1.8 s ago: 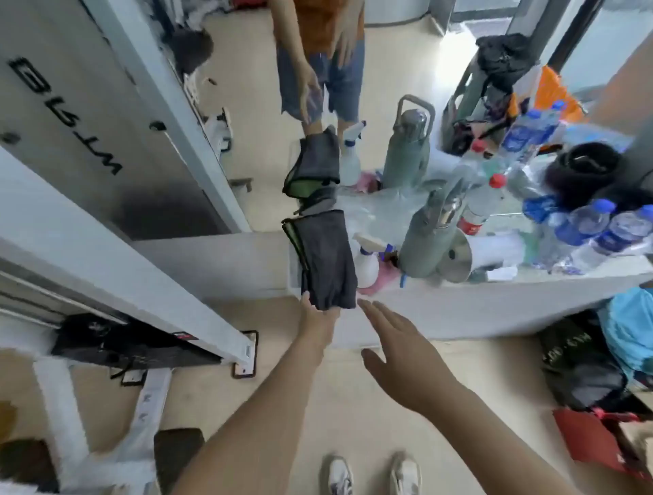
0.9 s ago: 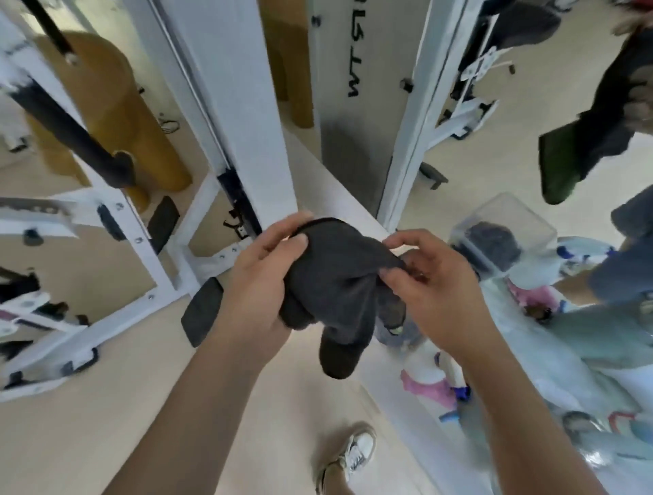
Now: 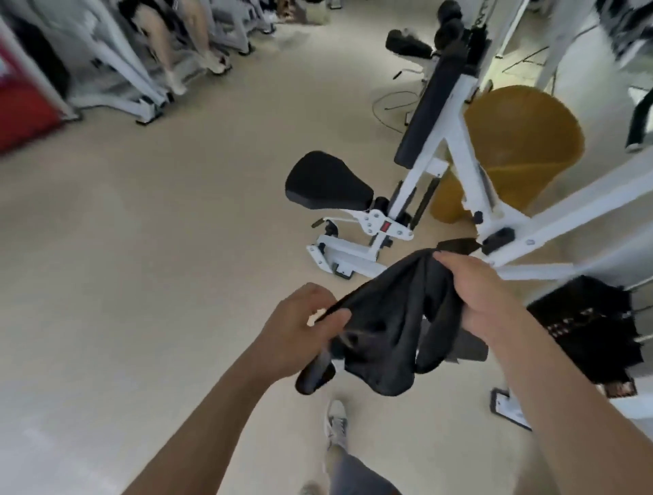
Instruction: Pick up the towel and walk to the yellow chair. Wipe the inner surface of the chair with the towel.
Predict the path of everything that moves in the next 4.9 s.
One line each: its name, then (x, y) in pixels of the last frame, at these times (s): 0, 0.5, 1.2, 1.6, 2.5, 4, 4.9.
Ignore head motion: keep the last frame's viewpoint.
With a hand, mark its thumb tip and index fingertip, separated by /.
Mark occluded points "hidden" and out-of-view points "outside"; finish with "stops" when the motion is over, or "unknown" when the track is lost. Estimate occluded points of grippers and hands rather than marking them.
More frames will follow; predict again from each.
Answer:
dark gray and green towel: (393, 322) (254, 161) (238, 46) (275, 31) outside (467, 119) (451, 151)
left hand: (349, 312)/(340, 325) (249, 98)/(253, 101) (218, 41)/(225, 34) (265, 18)/(264, 19) outside (465, 115)/(462, 117) (451, 139)/(458, 145)
right hand: (430, 252)/(420, 261) (288, 191)/(272, 206) (258, 37)/(262, 43) (306, 22)/(304, 21) outside (473, 126)/(474, 121) (464, 155)/(459, 162)

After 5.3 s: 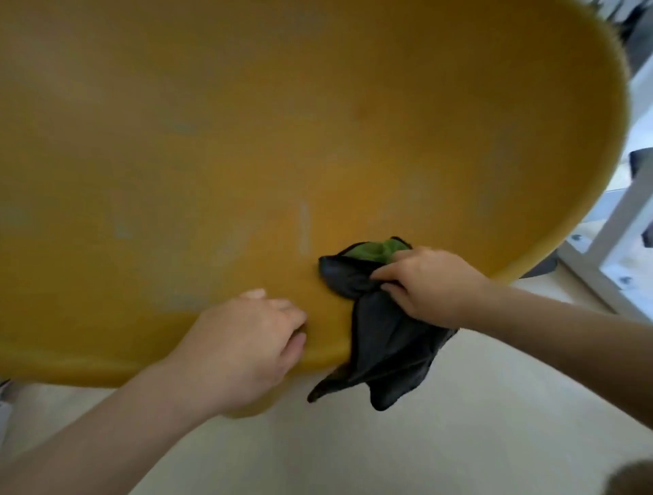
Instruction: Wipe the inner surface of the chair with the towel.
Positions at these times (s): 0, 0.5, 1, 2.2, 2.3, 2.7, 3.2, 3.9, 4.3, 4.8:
dark gray and green towel: (388, 322) (432, 264) (359, 337) (394, 297) (315, 323) (400, 283) (368, 298) (360, 239) (313, 261) (363, 239)
left hand: (315, 321)/(309, 321) (328, 208)/(353, 213) (320, 377)/(303, 322) (268, 317)/(235, 326) (256, 312)/(227, 319) (256, 327)/(219, 333) (326, 275)/(312, 244) (277, 199)/(278, 187) (309, 250)/(317, 258) (335, 297)/(332, 271)
right hand: (380, 281)/(367, 277) (422, 162)/(413, 178) (300, 306)/(277, 284) (330, 248)/(335, 234) (248, 291)/(239, 266) (363, 237)/(342, 226) (366, 312)/(319, 241) (363, 150)/(375, 160) (322, 205)/(341, 210) (361, 211)/(358, 191)

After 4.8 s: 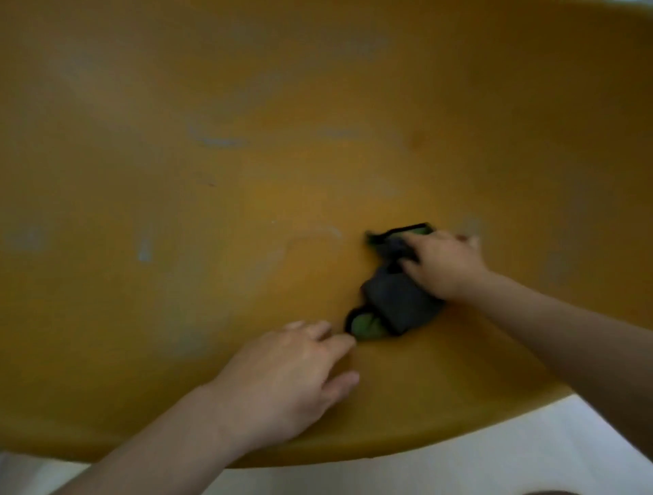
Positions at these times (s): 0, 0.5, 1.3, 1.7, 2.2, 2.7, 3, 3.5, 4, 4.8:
dark gray and green towel: (400, 286) (438, 308) (449, 322) (461, 278) (335, 326) (235, 381) (324, 354) (314, 293) (350, 294) (252, 293)
left hand: (362, 370)/(362, 329) (361, 401)/(343, 356) (447, 348)/(441, 319) (464, 364)/(452, 312) (316, 421)/(326, 376) (143, 494)/(132, 422) (69, 478)/(75, 402) (71, 487)/(72, 408) (120, 424)/(88, 420) (177, 469)/(217, 363)
right hand: (403, 254)/(402, 230) (419, 280)/(409, 251) (429, 320)/(425, 304) (436, 261)/(441, 247) (303, 299)/(291, 286) (173, 363)/(156, 329) (270, 337)/(260, 330) (289, 269)/(290, 259) (312, 273)/(312, 249) (209, 266)/(209, 238)

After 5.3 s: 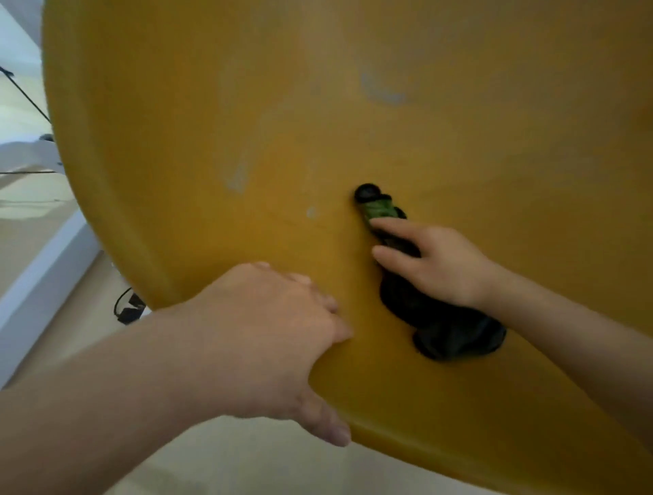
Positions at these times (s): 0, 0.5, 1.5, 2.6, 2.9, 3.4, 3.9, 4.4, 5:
dark gray and green towel: (418, 286) (333, 290) (294, 268) (497, 215) (352, 292) (290, 197) (297, 214) (265, 189) (281, 123)
left hand: (356, 436)/(353, 332) (230, 269)/(219, 269) (145, 164)/(78, 42) (445, 210)/(416, 134) (262, 201)/(251, 188) (147, 192)/(157, 78) (120, 17)/outside (92, 45)/outside (104, 41)/outside
right hand: (376, 249)/(369, 216) (296, 252)/(289, 210) (222, 213)/(205, 160) (357, 76)/(368, 120) (341, 206)/(339, 149) (234, 174)/(214, 140) (210, 184)/(198, 158) (156, 146)/(142, 82) (228, 2)/outside

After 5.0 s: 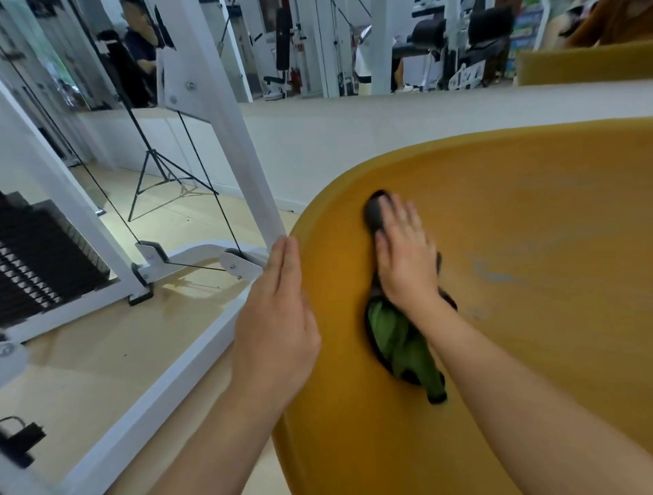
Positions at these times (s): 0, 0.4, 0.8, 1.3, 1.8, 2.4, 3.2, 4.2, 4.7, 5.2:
dark gray and green towel: (403, 306) (478, 392) (487, 421) (530, 399) (558, 321) (542, 417) (621, 475) outside outside outside
left hand: (310, 284)/(295, 224) (401, 349)/(400, 292) (399, 399)/(397, 318) (412, 431)/(415, 348) (427, 434)/(433, 358) (473, 444)/(443, 344) (507, 472)/(470, 381) (626, 486)/(620, 457) outside outside
right hand: (378, 228)/(382, 194) (419, 331)/(408, 295) (423, 406)/(400, 375) (464, 355)/(446, 339) (523, 281)/(511, 265) (481, 378)/(481, 341) (588, 410)/(572, 382) outside outside outside

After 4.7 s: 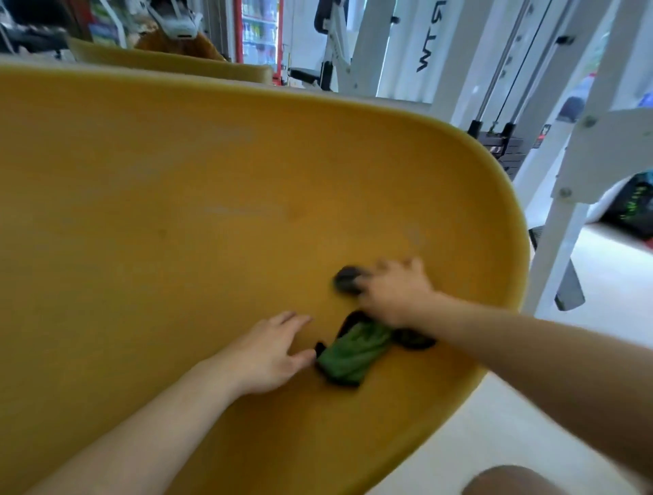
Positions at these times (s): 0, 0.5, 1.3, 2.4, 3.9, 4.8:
dark gray and green towel: (367, 332) (371, 351) (405, 260) (326, 261) outside outside
left hand: (318, 351)/(315, 311) (387, 278)/(373, 281) (447, 246)/(422, 219) (338, 229)/(339, 198) outside outside
right hand: (359, 293)/(354, 281) (394, 299)/(394, 287) (476, 213)/(486, 167) (369, 229)/(369, 194) outside outside

